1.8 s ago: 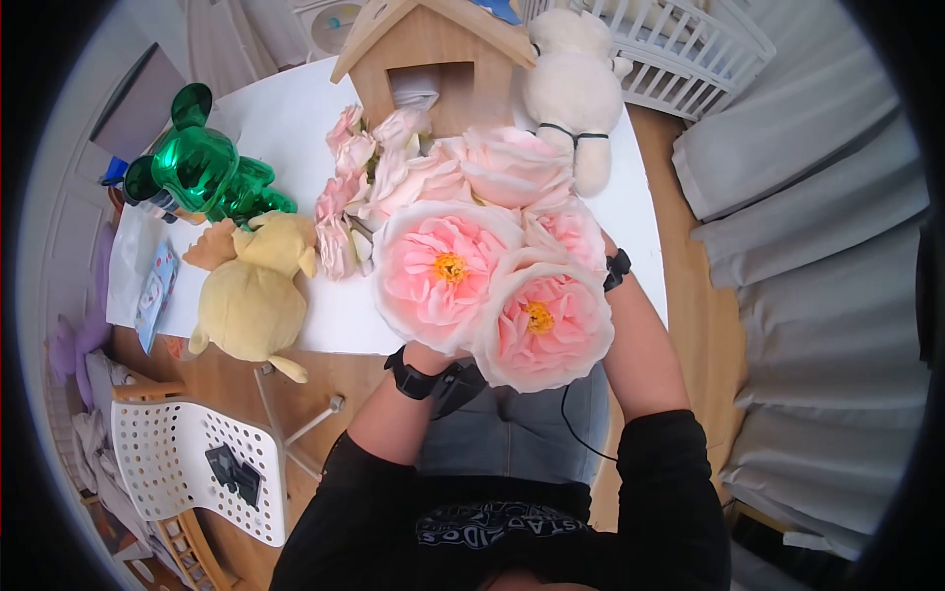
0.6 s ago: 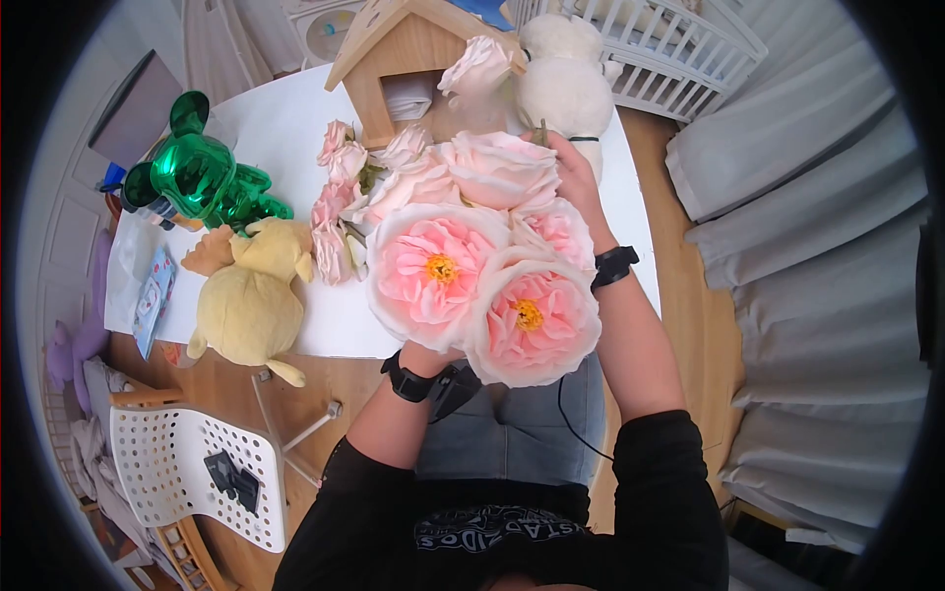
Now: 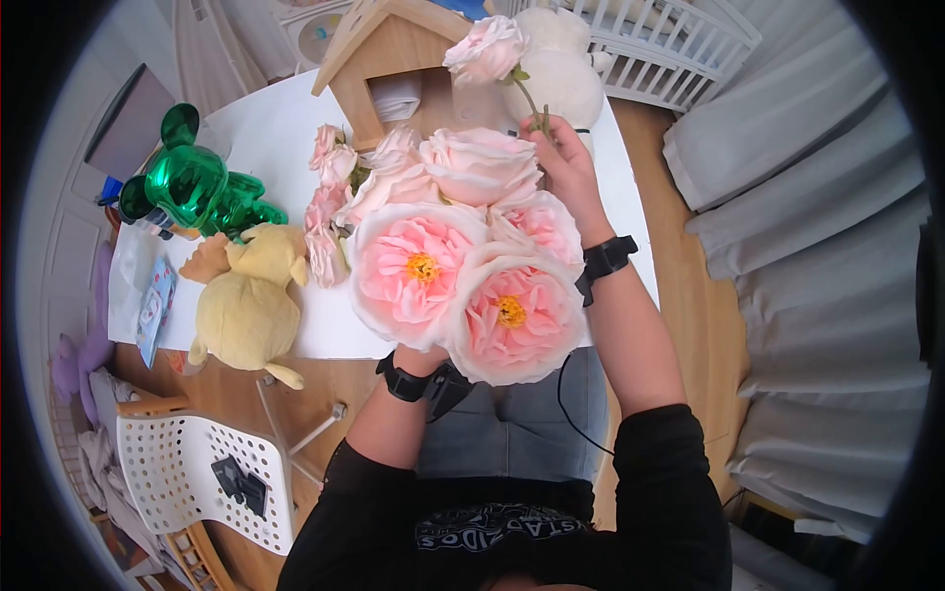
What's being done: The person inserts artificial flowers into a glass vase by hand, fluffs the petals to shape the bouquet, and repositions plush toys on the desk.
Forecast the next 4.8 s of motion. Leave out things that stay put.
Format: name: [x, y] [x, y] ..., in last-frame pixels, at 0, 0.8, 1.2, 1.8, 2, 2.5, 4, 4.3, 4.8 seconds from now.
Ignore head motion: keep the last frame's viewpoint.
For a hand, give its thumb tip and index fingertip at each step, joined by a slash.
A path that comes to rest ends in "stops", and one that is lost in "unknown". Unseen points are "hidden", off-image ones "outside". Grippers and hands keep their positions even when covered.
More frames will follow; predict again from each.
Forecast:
pink rose bouquet in glass vase: [465, 251] [462, 249] [462, 250] [462, 250] [463, 253] [471, 252] [467, 226] [454, 221] [427, 234]
pink artificial rose: [486, 52] [498, 49] [504, 52] [547, 41] [559, 43] [547, 38] [729, 543] [767, 382] [591, 243]
left hand: [478, 324]/[478, 267] [479, 319]/[475, 261] [475, 323]/[474, 263] [479, 321]/[474, 259] [479, 329]/[477, 268] [450, 311]/[444, 268] [484, 289]/[468, 242] [478, 289]/[478, 249] [484, 300]/[483, 258]
right hand: [533, 137]/[523, 124] [543, 130]/[529, 124] [545, 129]/[530, 130] [552, 127]/[536, 122] [555, 126]/[539, 115] [552, 128]/[538, 112] [546, 445]/[526, 389] [596, 315]/[529, 272] [498, 297]/[515, 215]

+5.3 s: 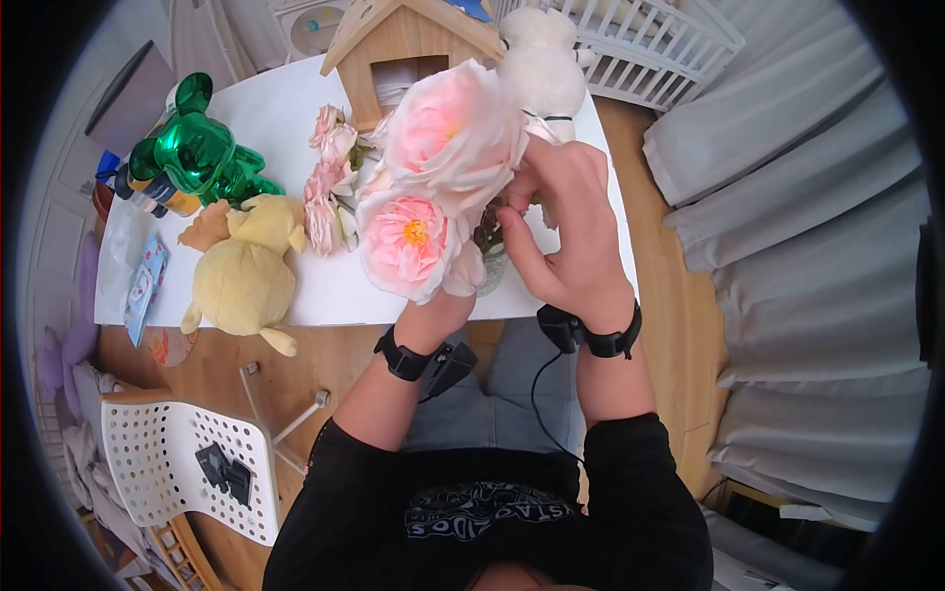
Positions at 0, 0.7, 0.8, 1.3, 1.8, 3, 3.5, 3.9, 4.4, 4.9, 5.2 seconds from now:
pink rose bouquet in glass vase: [421, 214] [440, 197] [439, 197] [456, 196] [463, 204] [492, 217] [495, 217] [503, 216] [496, 222] [487, 223] [484, 222]
pink artificial rose: [455, 133] [577, 267] [573, 271] [520, 251] [522, 285] [557, 298] [542, 305] [522, 303] [486, 308] [451, 295] [446, 294]
pink artificial rose: [390, 129] [390, 129] [390, 129] [390, 129] [390, 129] [390, 129] [440, 81] [471, 77] hidden hidden hidden
left hand: [471, 248]/[470, 203] [478, 255]/[481, 219] [479, 257]/[483, 222] [506, 259]/[504, 201] [514, 287]/[523, 227] [446, 277]/[473, 229] [486, 285]/[485, 233] [469, 283]/[466, 235] [449, 300]/[454, 260] [436, 290]/[442, 257] [432, 287]/[439, 258]
right hand: [513, 213]/[511, 146] [518, 239]/[525, 155] [513, 244]/[527, 151] [510, 247]/[504, 232] [493, 313]/[533, 258] [548, 155]/[540, 154] [506, 138]/[499, 138] [508, 155]/[501, 154] [516, 162]/[510, 161] [551, 195]/[545, 194] [541, 165]/[534, 163]

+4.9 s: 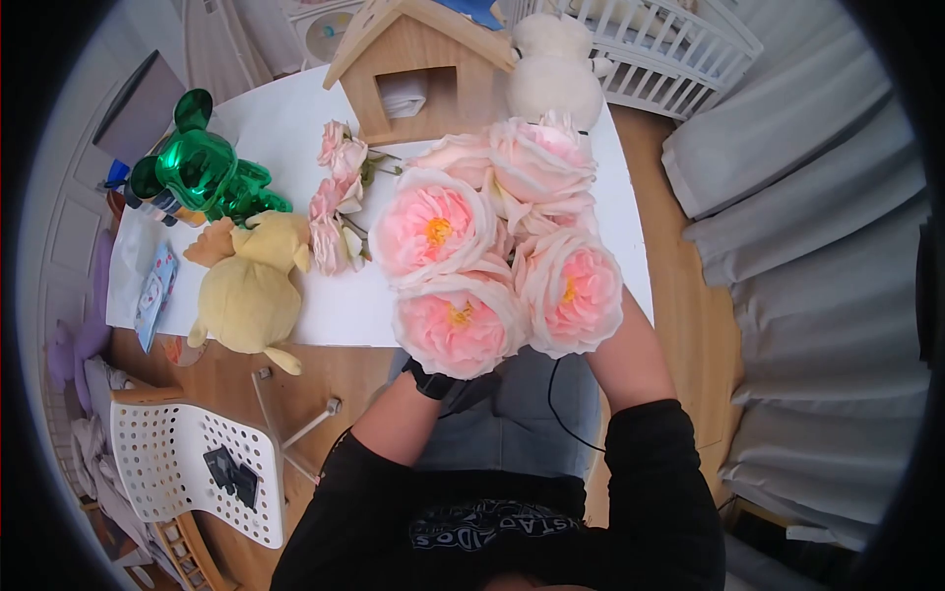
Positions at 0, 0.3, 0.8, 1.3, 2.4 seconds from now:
pink rose bouquet in glass vase: [498, 244] [495, 242] [501, 239] [489, 214] [484, 217]
pink artificial rose: [459, 318] [455, 316] [464, 307] [436, 285] [448, 301]
pink artificial rose: hidden hidden [902, 407] [711, 373] [589, 331]
left hand: [443, 313]/[451, 278] [440, 309]/[448, 278] [453, 274]/[476, 251] [480, 280]/[479, 249] [515, 292]/[507, 251]
right hand: [564, 217]/[558, 216] [555, 184]/[547, 182] [787, 379]/[797, 349] [524, 326]/[556, 315] [528, 300]/[524, 259]

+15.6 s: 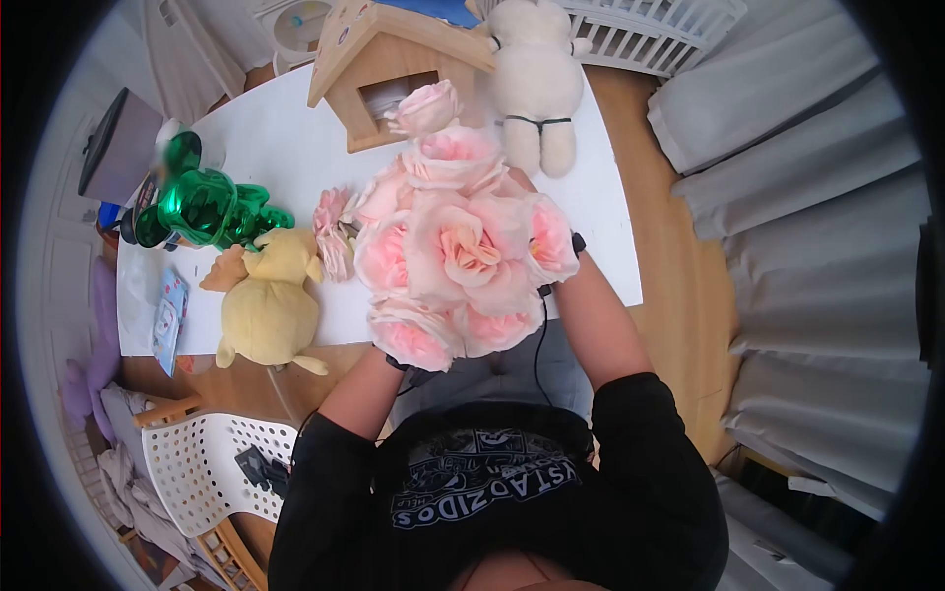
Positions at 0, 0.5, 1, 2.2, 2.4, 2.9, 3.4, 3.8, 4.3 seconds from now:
pink rose bouquet in glass vase: hidden hidden [458, 238] [464, 213] [464, 216] [445, 218] [432, 210] [433, 205] [430, 197]
pale pink artificial rose: hidden [476, 105] [558, 141] [585, 145] [611, 157] [843, 340] [770, 217] [701, 169] [663, 174]

